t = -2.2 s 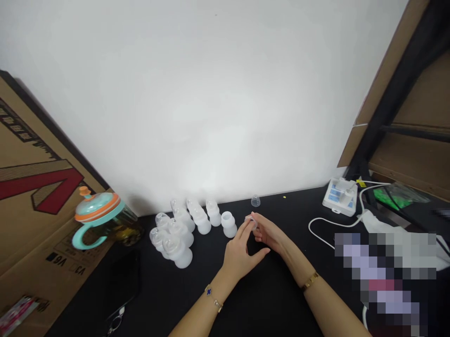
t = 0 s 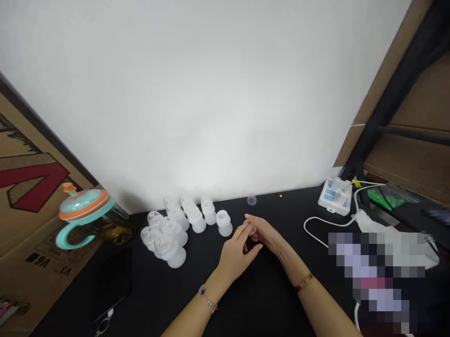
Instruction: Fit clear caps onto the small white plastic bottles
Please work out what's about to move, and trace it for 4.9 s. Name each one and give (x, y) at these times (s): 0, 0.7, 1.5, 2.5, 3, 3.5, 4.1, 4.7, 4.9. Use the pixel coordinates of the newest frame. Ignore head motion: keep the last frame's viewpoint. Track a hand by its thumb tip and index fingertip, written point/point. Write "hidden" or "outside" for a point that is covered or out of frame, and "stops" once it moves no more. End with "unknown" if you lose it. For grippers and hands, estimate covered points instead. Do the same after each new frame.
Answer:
left hand: (258, 245)/(254, 224) (257, 243)/(254, 228) (254, 242)/(254, 226) (254, 243)/(257, 226) (246, 233)/(248, 225) (251, 240)/(255, 224) (252, 240)/(258, 225) (257, 245)/(259, 225) (259, 247)/(260, 226)
right hand: (244, 214)/(246, 226) (243, 216)/(246, 226) (242, 214)/(247, 225) (248, 211)/(256, 231) (245, 214)/(242, 222) (249, 208)/(250, 225) (250, 207)/(255, 228) (247, 210)/(255, 228) (248, 212)/(256, 226)

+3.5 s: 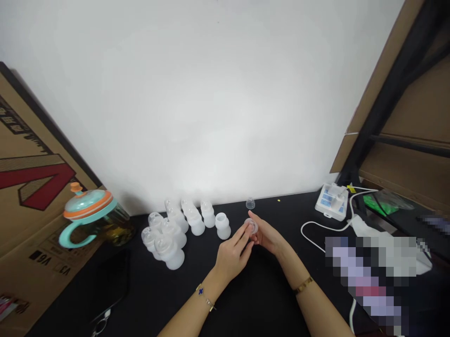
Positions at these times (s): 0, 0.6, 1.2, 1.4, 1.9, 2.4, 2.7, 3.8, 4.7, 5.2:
clear plastic cap: (251, 226) (251, 226) (251, 229) (252, 229) (256, 225) (253, 224) (252, 227) (250, 229) (246, 222) (240, 224)
left hand: (249, 243)/(252, 226) (249, 243)/(255, 227) (254, 247)/(256, 228) (256, 249)/(257, 229) (259, 252)/(258, 227) (259, 253)/(256, 226) (259, 252)/(256, 226) (261, 252)/(256, 226) (248, 235)/(246, 221) (241, 225)/(243, 228)
right hand: (247, 211)/(248, 228) (248, 210)/(252, 230) (245, 213)/(253, 231) (246, 215)/(253, 229) (251, 211)/(256, 225) (250, 209)/(251, 223) (248, 212)/(250, 225) (244, 215)/(252, 227) (248, 209)/(243, 223) (244, 219)/(236, 209)

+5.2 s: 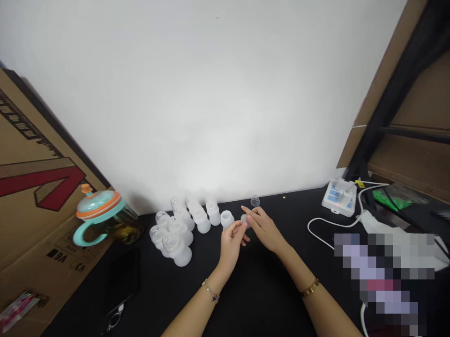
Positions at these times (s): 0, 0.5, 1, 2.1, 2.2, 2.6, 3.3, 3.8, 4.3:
right hand: (249, 216)/(242, 207) (246, 218)/(236, 221) (244, 222)/(235, 218) (246, 223)/(239, 211) (247, 220)/(245, 206) (245, 220)/(245, 214) stops

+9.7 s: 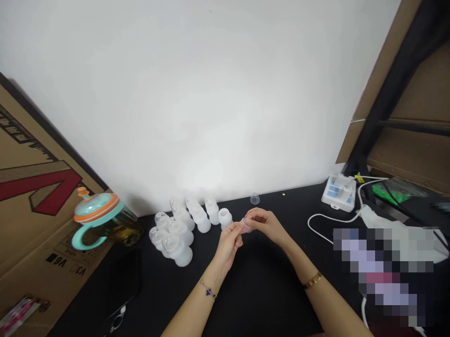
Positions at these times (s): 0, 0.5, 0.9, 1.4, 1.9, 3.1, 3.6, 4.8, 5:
clear plastic cap: (247, 225) (243, 220) (244, 221) (247, 221) (246, 222) (265, 214) (266, 216) (257, 211) (258, 211)
small white plastic bottle: (225, 218) (225, 218) (225, 218) (225, 218) (225, 218) (225, 218) (228, 219) (242, 221) (245, 221)
left hand: (244, 221)/(245, 228) (242, 219)/(243, 224) (243, 220)/(245, 225) (243, 219)/(246, 223) (243, 219)/(246, 224) (235, 220)/(227, 209) (234, 220)/(225, 205) (246, 226)/(236, 210) (247, 228)/(242, 216)
right hand: (247, 222)/(246, 223) (245, 219)/(247, 215) (245, 219)/(247, 219) (248, 216)/(245, 213) (248, 221)/(247, 215) (265, 213)/(262, 208) (266, 215)/(263, 210) (259, 207)/(259, 205) (259, 207)/(259, 205)

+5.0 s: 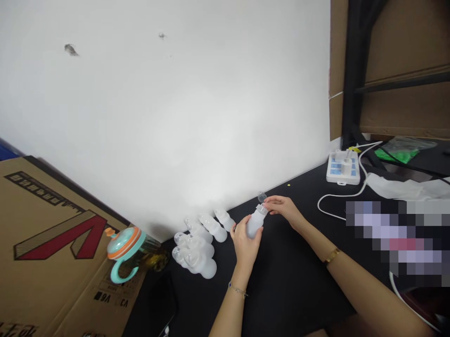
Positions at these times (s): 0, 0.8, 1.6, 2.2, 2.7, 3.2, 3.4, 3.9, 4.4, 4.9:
left hand: (258, 227)/(251, 217) (260, 226)/(252, 216) (259, 226)/(250, 216) (258, 227)/(251, 215) (255, 228)/(255, 217) (256, 229)/(257, 217) (257, 229)/(258, 217) (257, 228)/(254, 216) (255, 223)/(252, 216) (251, 219)/(257, 219)
right hand: (264, 204)/(264, 202) (262, 207)/(260, 202) (262, 207)/(260, 201) (261, 209)/(264, 207) (260, 205)/(271, 212) (262, 203)/(278, 215) (262, 202)/(277, 215) (257, 212)/(259, 213) (259, 211)/(256, 203) (261, 212)/(255, 204)

